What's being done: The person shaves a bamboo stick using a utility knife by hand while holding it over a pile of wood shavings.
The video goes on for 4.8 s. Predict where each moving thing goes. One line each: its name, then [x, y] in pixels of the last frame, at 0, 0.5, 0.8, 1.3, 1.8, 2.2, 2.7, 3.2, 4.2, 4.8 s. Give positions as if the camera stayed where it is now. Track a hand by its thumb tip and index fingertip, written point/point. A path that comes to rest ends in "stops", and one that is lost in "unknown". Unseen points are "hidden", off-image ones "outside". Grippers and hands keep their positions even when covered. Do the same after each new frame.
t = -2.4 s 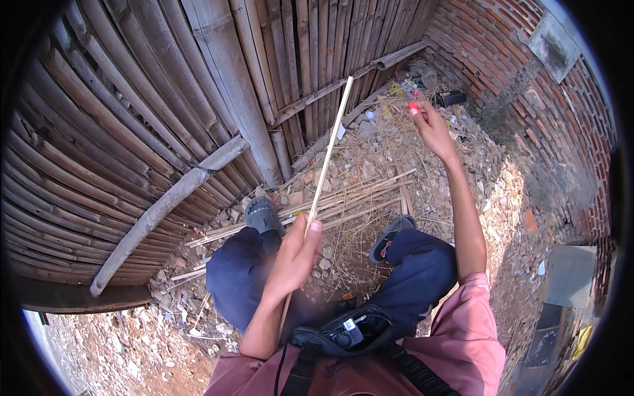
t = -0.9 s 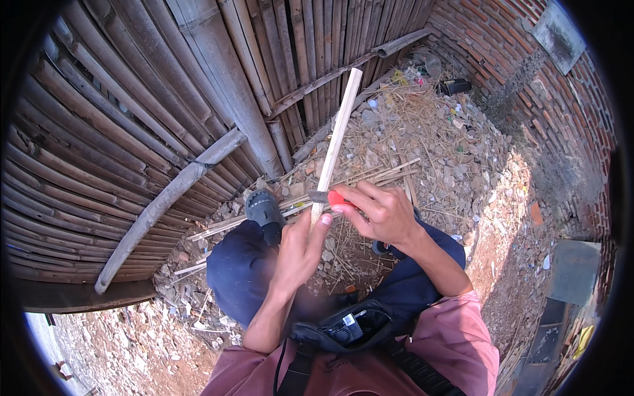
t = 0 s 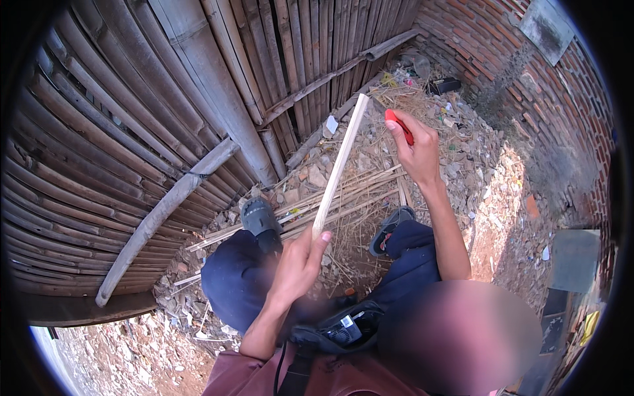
pale bamboo stick: [323, 211] [316, 204] [318, 197] [322, 210] [322, 208] [328, 216] [321, 206] [316, 203] [312, 200] [309, 203]
red utility knife: [398, 125] [346, 196] [335, 209] [355, 177] [361, 156] [416, 100] [406, 119] [337, 218] [328, 216] [331, 206]
left hand: [326, 232]/[322, 241] [315, 224]/[316, 245] [316, 223]/[319, 238] [324, 228]/[319, 240] [321, 227]/[318, 238] [327, 234]/[320, 246] [316, 225]/[321, 236] [331, 232]/[319, 226] [321, 222]/[310, 226] [323, 216]/[312, 222]
right hand: [389, 123]/[393, 112] [337, 206]/[342, 190] [330, 218]/[334, 204] [348, 182]/[352, 168] [355, 158]/[358, 147] [407, 95]/[408, 93] [401, 126]/[401, 126] [331, 230]/[331, 214] [326, 224]/[324, 209] [327, 212]/[327, 196]

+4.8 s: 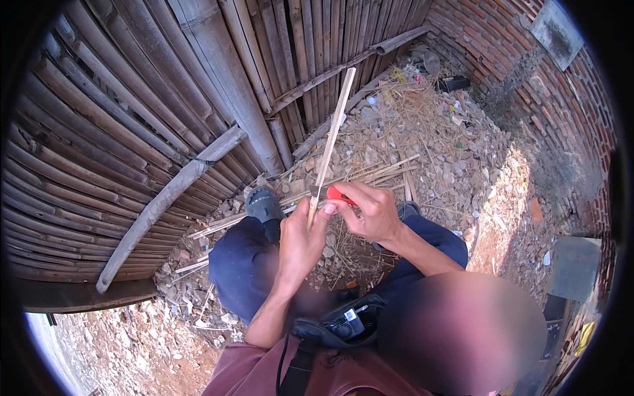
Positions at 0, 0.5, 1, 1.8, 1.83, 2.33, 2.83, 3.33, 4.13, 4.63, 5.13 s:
red utility knife: [339, 196] [364, 150] [427, 95] [341, 202] [338, 205] [335, 203] [335, 196] [338, 186] [359, 162] [352, 153] [435, 117]
left hand: [330, 205]/[319, 211] [333, 212]/[317, 220] [332, 215]/[320, 223] [335, 215]/[326, 215] [335, 216]/[325, 215] [332, 211]/[320, 215] [333, 207]/[320, 214] [335, 211]/[317, 223] [341, 217]/[320, 233] [337, 215]/[318, 230] [332, 219]/[322, 239]
right hand: [335, 202]/[335, 186] [356, 154]/[361, 142] [419, 88]/[420, 87] [338, 209]/[337, 196] [337, 211]/[336, 197] [338, 211]/[332, 196] [338, 203]/[335, 189] [338, 190]/[338, 177] [352, 168]/[354, 155] [351, 150]/[353, 137] [432, 112]/[436, 112]

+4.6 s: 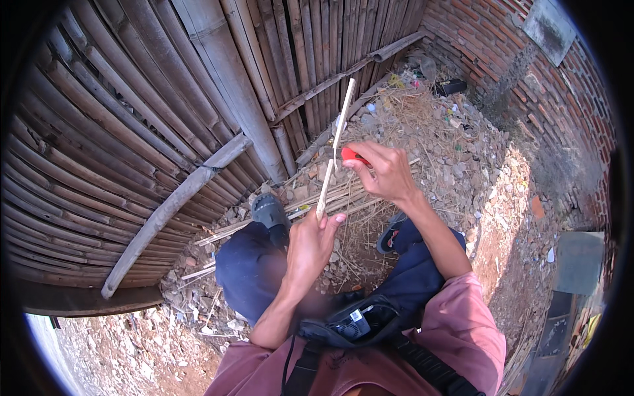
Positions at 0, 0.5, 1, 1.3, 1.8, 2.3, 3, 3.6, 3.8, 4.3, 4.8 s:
pale bamboo stick: [323, 197] [327, 201] [336, 199] [337, 202] [344, 206] [342, 201] [342, 204] [332, 206] [323, 203] [321, 200] [323, 197]
red utility knife: [353, 155] [431, 119] [396, 142] [381, 162] [377, 163] [375, 162] [373, 169] [372, 173] [354, 199] [337, 217] [339, 211]
left hand: [341, 216]/[323, 230] [337, 218]/[328, 239] [328, 207]/[341, 228] [328, 207]/[338, 234] [331, 213]/[337, 246] [334, 213]/[345, 222] [331, 213]/[347, 225] [340, 240]/[331, 237] [338, 236]/[327, 224] [337, 227]/[322, 217] [336, 219]/[326, 219]
right hand: [352, 153]/[354, 140] [428, 115]/[432, 114] [387, 143]/[389, 133] [368, 167]/[371, 150] [362, 177]/[353, 163] [358, 174]/[354, 168] [355, 180]/[348, 171] [356, 182]/[354, 175] [344, 209]/[346, 197] [335, 226]/[336, 212] [338, 220]/[337, 204]

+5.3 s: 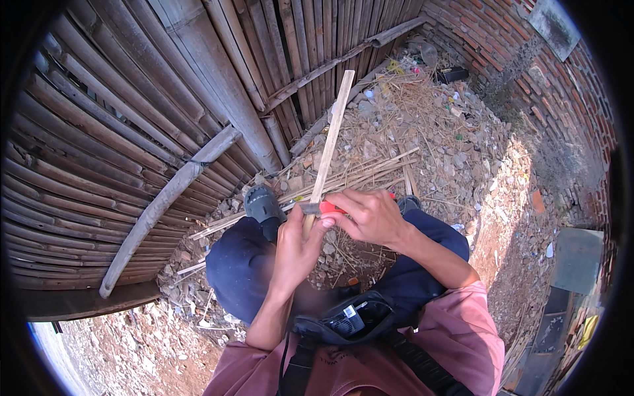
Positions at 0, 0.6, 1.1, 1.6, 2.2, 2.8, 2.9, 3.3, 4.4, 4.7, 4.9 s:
red utility knife: [332, 208] [331, 211] [331, 204] [333, 196] [385, 111] [404, 123] [405, 121] [334, 201] [328, 208] [329, 203] [332, 211]
left hand: [328, 217]/[319, 212] [330, 220]/[325, 210] [327, 213]/[325, 212] [330, 208]/[317, 217] [335, 219]/[319, 228] [316, 211]/[323, 234] [318, 212]/[324, 229] [329, 214]/[322, 211] [326, 216]/[319, 211] [328, 212]/[320, 208] [331, 221]/[322, 211]
right hand: [332, 215]/[330, 202] [332, 218]/[328, 202] [331, 213]/[329, 197] [332, 200]/[333, 184] [379, 109]/[382, 103] [394, 123]/[401, 124] [392, 121]/[395, 118] [330, 208]/[334, 194] [330, 215]/[326, 199] [328, 212]/[326, 197] [332, 217]/[327, 203]

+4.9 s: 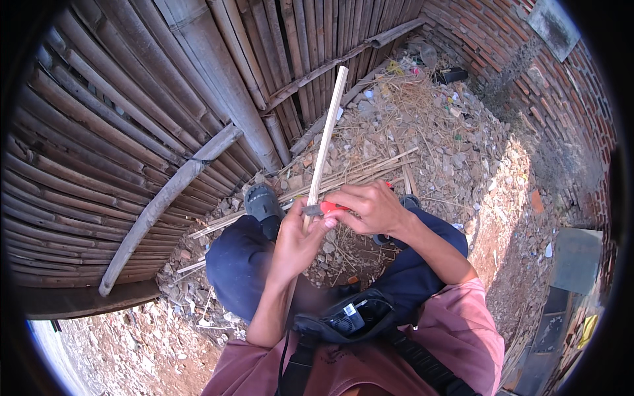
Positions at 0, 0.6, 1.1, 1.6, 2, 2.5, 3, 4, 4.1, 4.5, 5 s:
pale bamboo stick: [314, 191] [310, 191] [314, 185] [311, 189] [308, 189] [311, 183] [308, 186] [309, 181] [309, 180] [319, 199] [315, 187]
red utility knife: [333, 208] [328, 206] [332, 195] [330, 202] [327, 201] [327, 194] [326, 198] [327, 190] [327, 189] [431, 105] [338, 196]
left hand: [333, 217]/[324, 208] [328, 211]/[323, 209] [326, 208]/[323, 201] [326, 210]/[323, 206] [326, 209]/[319, 205] [323, 203]/[319, 201] [323, 206]/[320, 205] [324, 201]/[322, 208] [326, 201]/[323, 208] [331, 214]/[325, 232] [326, 211]/[324, 212]
right hand: [333, 214]/[328, 200] [331, 213]/[327, 197] [331, 205]/[327, 187] [332, 211]/[325, 192] [328, 210]/[320, 189] [329, 205]/[321, 182] [327, 207]/[319, 186] [332, 198]/[321, 173] [332, 197]/[320, 172] [419, 98]/[422, 90] [334, 204]/[335, 190]

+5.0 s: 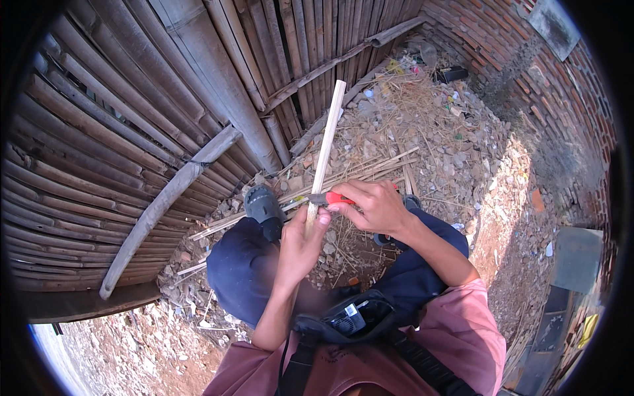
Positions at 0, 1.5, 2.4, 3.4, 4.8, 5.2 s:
pale bamboo stick: [316, 190] [320, 203] [333, 193] [342, 190] [330, 184] [328, 185]
red utility knife: [339, 199] [364, 126] [389, 134] [381, 170] [347, 198] [346, 198]
left hand: [327, 214]/[325, 216] [328, 213]/[318, 225] [336, 201]/[329, 228] [335, 219]/[345, 220] [332, 209]/[336, 214] [337, 214]/[337, 207]
right hand: [335, 207]/[336, 194] [357, 125]/[361, 117] [378, 137]/[365, 122] [368, 175]/[368, 166] [342, 206]/[347, 193] [344, 209]/[343, 193]

